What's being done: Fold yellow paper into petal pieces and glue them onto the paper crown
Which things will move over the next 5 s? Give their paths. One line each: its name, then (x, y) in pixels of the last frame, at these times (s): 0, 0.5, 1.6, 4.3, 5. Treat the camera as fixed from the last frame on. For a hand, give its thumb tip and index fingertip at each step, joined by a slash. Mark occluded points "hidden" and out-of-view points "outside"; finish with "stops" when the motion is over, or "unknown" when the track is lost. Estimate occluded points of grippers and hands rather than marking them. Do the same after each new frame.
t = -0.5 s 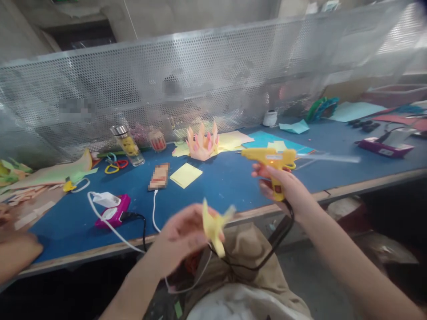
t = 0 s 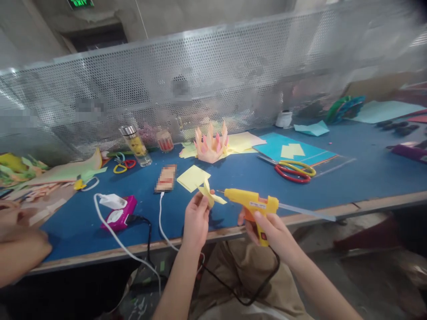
yellow hot glue gun: (254, 204) (253, 206) (251, 207) (127, 186) (126, 184)
folded yellow paper petal: (210, 196) (209, 197) (209, 197) (126, 243) (231, 157)
left hand: (209, 195)/(208, 192) (207, 198)/(207, 192) (206, 196)/(205, 193) (124, 234)/(119, 222) (233, 159)/(227, 155)
right hand: (252, 210)/(240, 222) (243, 210)/(236, 224) (235, 209)/(237, 226) (119, 181)/(120, 173) (240, 171)/(246, 170)

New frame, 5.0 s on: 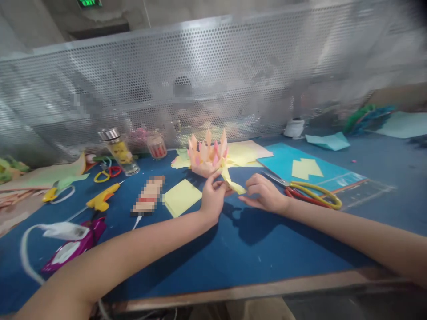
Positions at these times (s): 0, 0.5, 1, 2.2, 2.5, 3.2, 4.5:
folded yellow paper petal: (229, 177) (237, 177) (240, 180) (241, 182) (241, 184) stops
left hand: (230, 181)/(223, 173) (235, 174)/(230, 170) (239, 179)/(235, 176) (239, 181)/(236, 178) (239, 182)/(237, 178) (242, 185)/(242, 178) (240, 185)/(244, 180)
right hand: (238, 199)/(248, 198) (247, 185)/(247, 181) (248, 182)/(248, 178) (245, 186)/(246, 185) (249, 184)/(243, 184) (245, 188)/(245, 188) (247, 184)/(246, 185)

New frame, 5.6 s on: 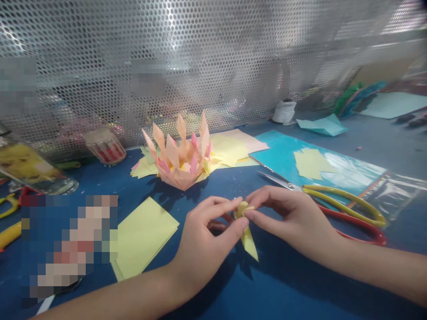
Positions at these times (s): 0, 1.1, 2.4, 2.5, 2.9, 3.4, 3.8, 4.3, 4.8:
folded yellow paper petal: (245, 224) (240, 219) (247, 215) (245, 213) (244, 212) (250, 213) (255, 216) (258, 217) (253, 217)
left hand: (247, 219)/(250, 202) (244, 214)/(242, 209) (240, 207)/(235, 209) (238, 205)/(233, 207) (238, 202)/(232, 209) (243, 216)/(242, 211) (244, 211)/(245, 210) (242, 215)/(245, 214) (239, 207)/(241, 219)
right hand: (245, 212)/(250, 217) (245, 218)/(240, 217) (251, 192)/(246, 185) (249, 189)/(245, 192) (245, 201)/(252, 206) (249, 198)/(249, 193) (248, 194)/(250, 195) (249, 193)/(248, 193) (249, 194)/(246, 191)

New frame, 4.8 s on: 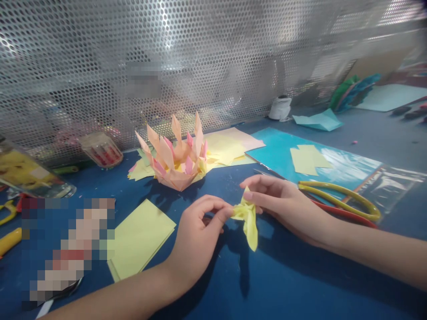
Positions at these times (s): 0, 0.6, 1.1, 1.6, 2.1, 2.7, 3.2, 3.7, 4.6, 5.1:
folded yellow paper petal: (247, 216) (229, 205) (229, 206) (230, 212) (234, 184) (232, 201) (237, 204) (239, 204) (242, 209) (241, 209)
left hand: (232, 206)/(235, 218) (239, 209)/(235, 207) (241, 211)/(237, 213) (246, 222)/(239, 205) (219, 190)/(222, 198) (226, 196)/(223, 203) (234, 204)/(228, 209) (234, 208)/(223, 215) (248, 228)/(231, 220) (248, 227)/(227, 216)
right hand: (242, 193)/(240, 191) (240, 207)/(237, 205) (239, 207)/(237, 207) (236, 213)/(243, 213) (247, 185)/(251, 191) (238, 215)/(239, 197) (239, 208)/(236, 204) (240, 208)/(238, 209) (242, 210)/(237, 211) (243, 211)/(233, 206)

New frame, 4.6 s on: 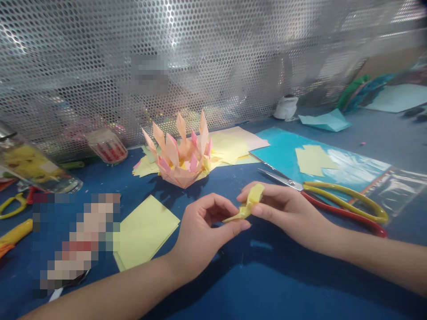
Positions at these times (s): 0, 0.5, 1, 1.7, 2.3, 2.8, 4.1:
folded yellow paper petal: (248, 206) (247, 207) (250, 207) (232, 201) (237, 202) (236, 200) (235, 208)
left hand: (254, 225)/(236, 217) (254, 224)/(233, 213) (257, 231)/(247, 211) (248, 218)/(226, 186) (245, 211)/(235, 203) (246, 212)/(236, 204) (247, 220)/(236, 205)
right hand: (248, 208)/(242, 209) (248, 209)/(239, 204) (253, 209)/(247, 205) (250, 201)/(248, 209) (248, 208)/(243, 205) (248, 212)/(244, 214) (248, 209)/(247, 219)

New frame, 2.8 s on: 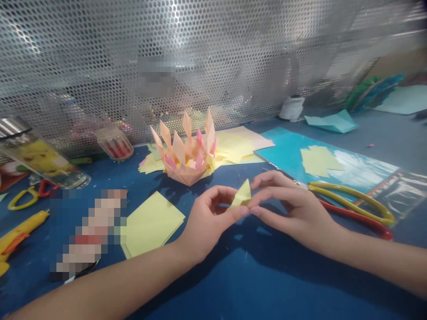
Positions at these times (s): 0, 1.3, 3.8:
yellow hot glue gun: (15, 237) (15, 237) outside
right hand: (253, 209)/(250, 210) (253, 206)/(252, 215) outside

